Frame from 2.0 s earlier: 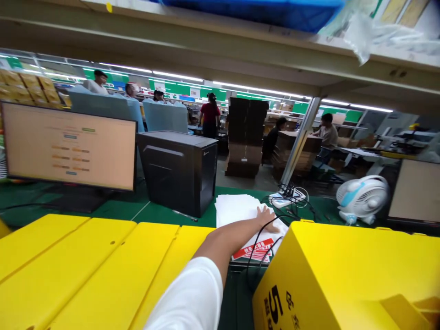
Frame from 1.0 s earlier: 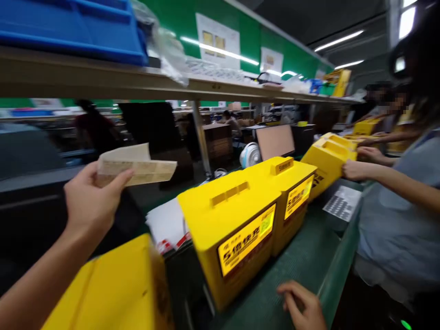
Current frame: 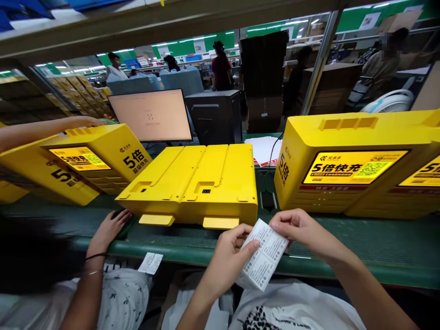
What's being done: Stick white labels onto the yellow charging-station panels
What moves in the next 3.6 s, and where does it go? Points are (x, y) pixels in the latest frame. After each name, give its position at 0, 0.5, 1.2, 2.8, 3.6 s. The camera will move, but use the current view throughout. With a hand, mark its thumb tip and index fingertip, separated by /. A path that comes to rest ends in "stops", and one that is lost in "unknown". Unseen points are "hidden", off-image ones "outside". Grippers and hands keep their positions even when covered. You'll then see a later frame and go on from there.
white label backing sheet: (263, 255) (260, 257) (263, 262) (416, 317) (419, 302)
left hand: (263, 241)/(262, 237) (259, 244)/(262, 237) (263, 253)/(266, 247) (435, 310)/(426, 287) (412, 285)/(401, 284)
right hand: (269, 229)/(269, 236) (267, 237)/(275, 249) (275, 244)/(276, 258) unknown

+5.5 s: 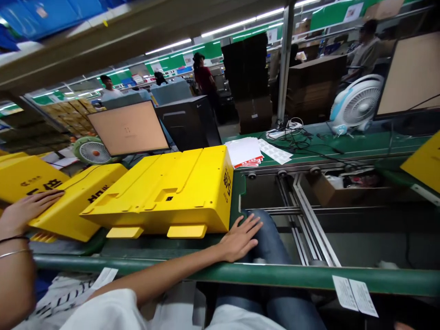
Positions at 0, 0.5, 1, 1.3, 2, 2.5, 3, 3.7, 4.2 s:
yellow charging station: (189, 191) (283, 179) (325, 175) stops
yellow charging station: (127, 197) (216, 182) (243, 182) stops
green conveyor tray: (172, 247) (241, 241) (281, 244) stops
small white label: hidden hidden (405, 284) (398, 282) (399, 280) (384, 287) (385, 292) stops
small white label: hidden hidden (423, 285) (418, 285) (419, 284) (404, 291) (405, 294) stops
small white label: hidden hidden hidden hidden hidden hidden hidden outside (425, 290)
left hand: (259, 245)/(265, 226) (374, 227)/(367, 208) (409, 282)/(426, 295) outside (424, 321)/(403, 282) outside outside outside outside

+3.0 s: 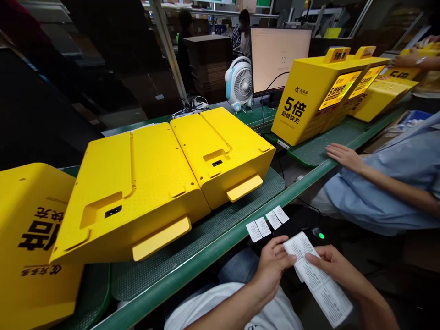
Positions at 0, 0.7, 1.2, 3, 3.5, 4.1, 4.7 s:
white label backing sheet: (318, 278) (314, 234) (309, 224) (253, 298) (253, 297) (256, 298) (282, 283)
left hand: (302, 259)/(288, 239) (300, 223)/(311, 244) (297, 233)/(308, 243) (239, 251)/(247, 271) (236, 248)/(246, 264) (242, 265)/(245, 268) (291, 283)/(279, 257)
right hand: (306, 258)/(304, 271) (301, 211)/(299, 216) (292, 206)/(294, 211) (244, 249)/(251, 264) (241, 249)/(257, 264) (241, 247)/(255, 263) (285, 264)/(285, 262)

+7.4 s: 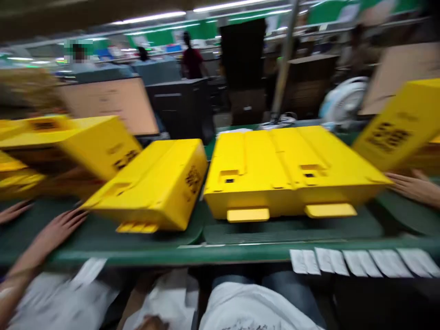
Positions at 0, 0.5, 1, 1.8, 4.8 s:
small white label: (424, 263) (420, 256) (439, 205) (346, 155) (344, 161)
small white label: (411, 262) (403, 254) (414, 223) (287, 136) (273, 149)

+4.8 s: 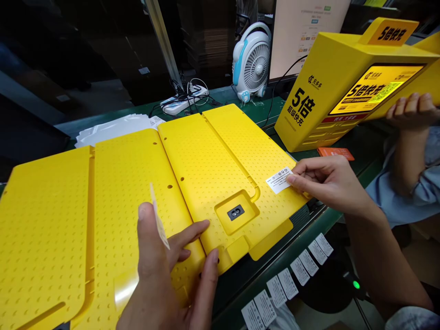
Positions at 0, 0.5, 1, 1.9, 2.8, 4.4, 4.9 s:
black power cord: hidden hidden hidden hidden hidden (249, 125) (265, 91)
small white label: (159, 217) (159, 217) (159, 215) (170, 201) (177, 202) hidden hidden
left hand: (210, 249)/(140, 206) (207, 250)/(145, 207) (208, 250)/(147, 206) (210, 250)/(154, 206) (211, 252)/(159, 207) unknown
right hand: (284, 186)/(290, 187) (282, 188)/(290, 187) (285, 182)/(298, 188) (283, 176)/(291, 180) (290, 175)/(290, 166) (244, 124)/(246, 120) (257, 76)/(248, 95)

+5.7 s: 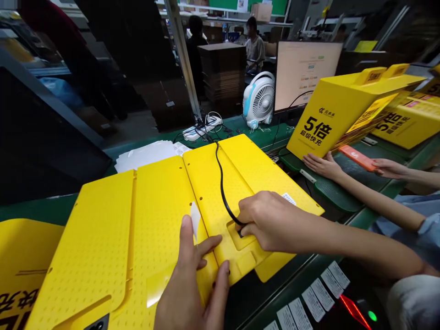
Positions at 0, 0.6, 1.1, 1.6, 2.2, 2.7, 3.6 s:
black power cord: (241, 227) (240, 240) stops
small white label: (195, 220) outside outside (168, 290) (166, 294) stops
left hand: (219, 261)/(184, 219) outside outside outside outside/(43, 310) stops
right hand: (248, 231)/(252, 236) (246, 318)/(240, 275) outside (166, 289)/(183, 278) (164, 288)/(179, 281) stops

